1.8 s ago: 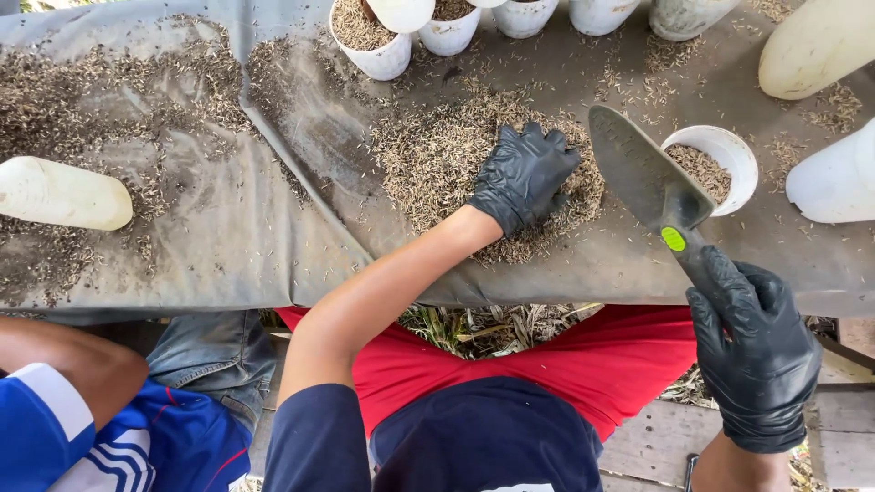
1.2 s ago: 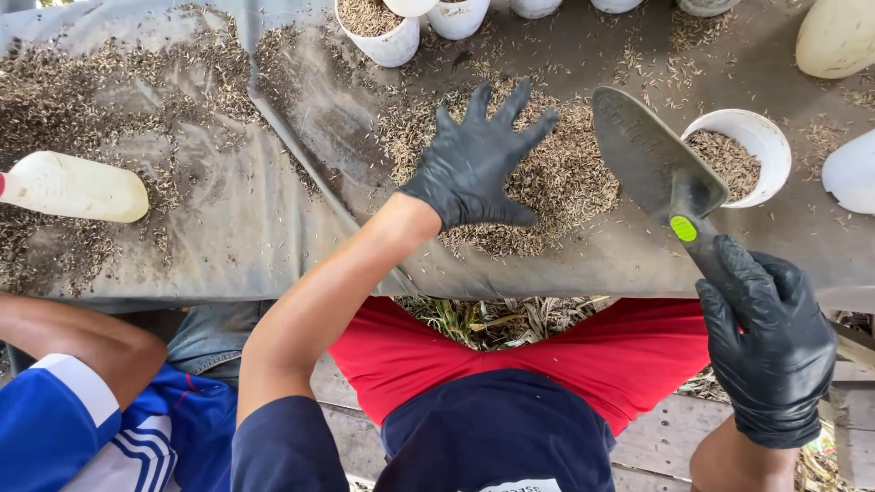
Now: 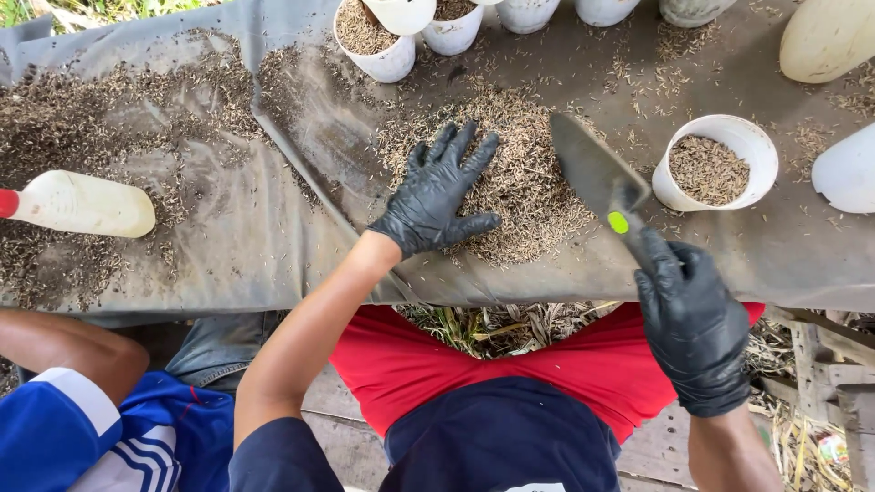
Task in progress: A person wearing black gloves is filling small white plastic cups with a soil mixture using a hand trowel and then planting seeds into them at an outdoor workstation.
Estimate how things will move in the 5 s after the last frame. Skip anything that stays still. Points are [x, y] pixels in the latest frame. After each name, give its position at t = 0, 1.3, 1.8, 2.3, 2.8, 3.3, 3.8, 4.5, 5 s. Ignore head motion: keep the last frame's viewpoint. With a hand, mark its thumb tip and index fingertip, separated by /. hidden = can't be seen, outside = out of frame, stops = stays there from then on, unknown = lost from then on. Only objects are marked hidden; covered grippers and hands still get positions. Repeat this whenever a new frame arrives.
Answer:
garden trowel with grey and green handle: [611, 197] [617, 192] [646, 193] [640, 182] [555, 163] [535, 182] [548, 178] [557, 176] [571, 181]
left hand: [503, 219]/[495, 135] [533, 147]/[531, 138] [512, 345]/[522, 328] [439, 173]/[403, 121] [462, 129]/[464, 90] [462, 158]/[466, 107] [485, 219]/[480, 155] [452, 116]/[439, 118] [453, 107]/[441, 112]
right hand: [644, 271]/[651, 232] [658, 265]/[660, 234] [682, 272]/[693, 243] [660, 269]/[665, 232] [585, 247]/[581, 206] [583, 253]/[562, 207] [589, 253]/[571, 213] [604, 252]/[589, 216] [612, 259]/[600, 225]

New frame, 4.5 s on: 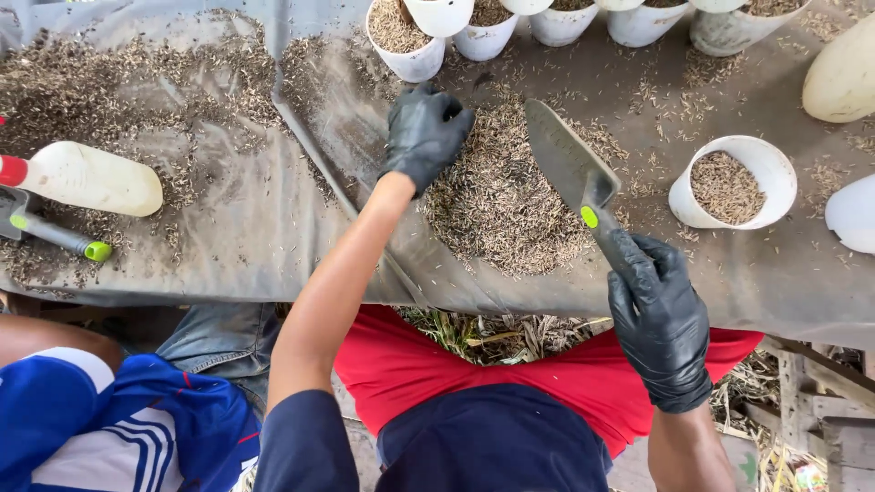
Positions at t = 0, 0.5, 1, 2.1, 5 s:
garden trowel with grey and green handle: [582, 191] [620, 209] [626, 207] [603, 209] [683, 144]
left hand: [477, 122]/[461, 122] [477, 113]/[464, 117] [466, 102]/[465, 105] [527, 225]/[520, 154] [606, 241]/[619, 161]
right hand: [622, 271]/[612, 235] [631, 279]/[624, 245] [641, 280]/[634, 242] [630, 285]/[621, 247] unknown

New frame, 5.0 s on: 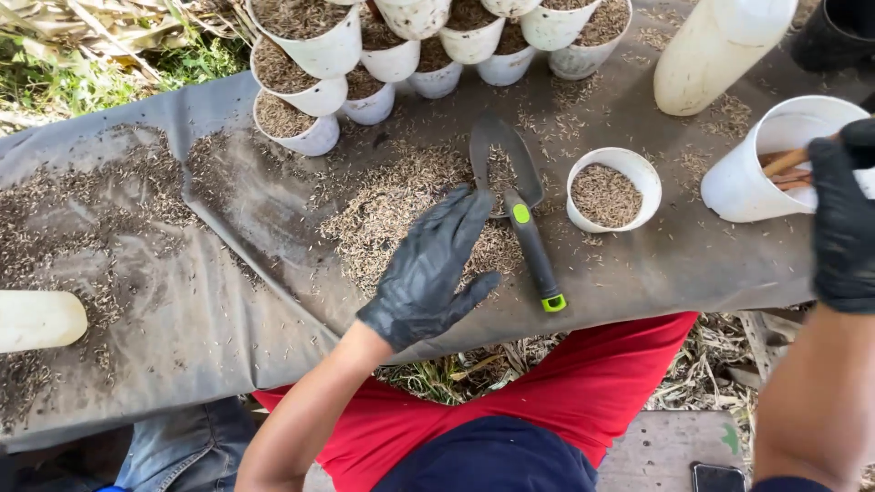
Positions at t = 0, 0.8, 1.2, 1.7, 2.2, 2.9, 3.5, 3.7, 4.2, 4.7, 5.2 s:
garden trowel with grey and green handle: [517, 205] [517, 205] [517, 205] [517, 205] [517, 205] [517, 205] [475, 215] [463, 220] [436, 234] [400, 260] [415, 268]
brown plant cutting stick: hidden [643, 186] [633, 186] [624, 185] [624, 187] [617, 193] stops
left hand: [502, 270]/[493, 197] [612, 221]/[594, 139] [610, 224]/[598, 149] [611, 226]/[597, 150] [612, 225]/[598, 149] [439, 230]/[418, 162] [473, 250]/[463, 196] [446, 260]/[437, 208] [429, 242]/[389, 179] [381, 263]/[372, 214] [361, 269]/[354, 227]

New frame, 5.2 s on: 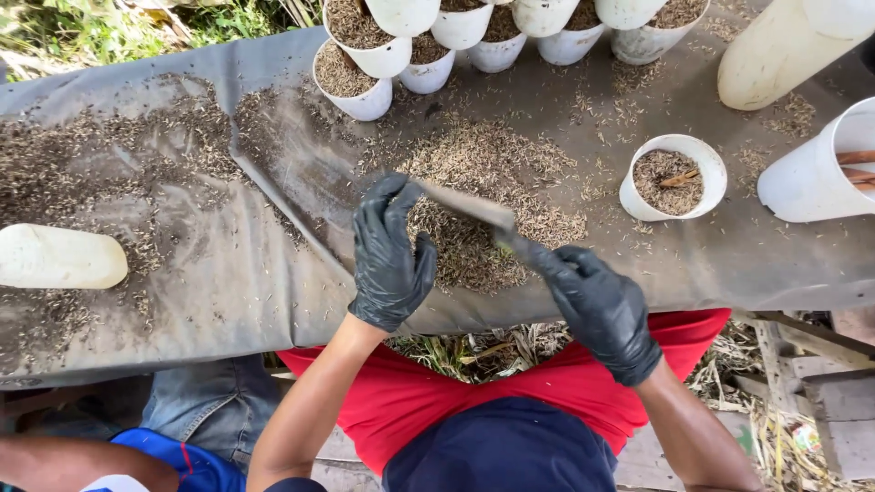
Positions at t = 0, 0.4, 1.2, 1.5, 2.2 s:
garden trowel with grey and green handle: [500, 227] [532, 198] [551, 161] [522, 173] [550, 206]
left hand: [415, 233]/[417, 188] [481, 240]/[453, 183] [488, 182]/[443, 119] [490, 150]/[475, 107] [484, 168]/[497, 138]
right hand: [553, 279]/[537, 256] [569, 251]/[560, 231] [575, 222]/[582, 189] [551, 225]/[562, 200] [584, 235]/[596, 201]

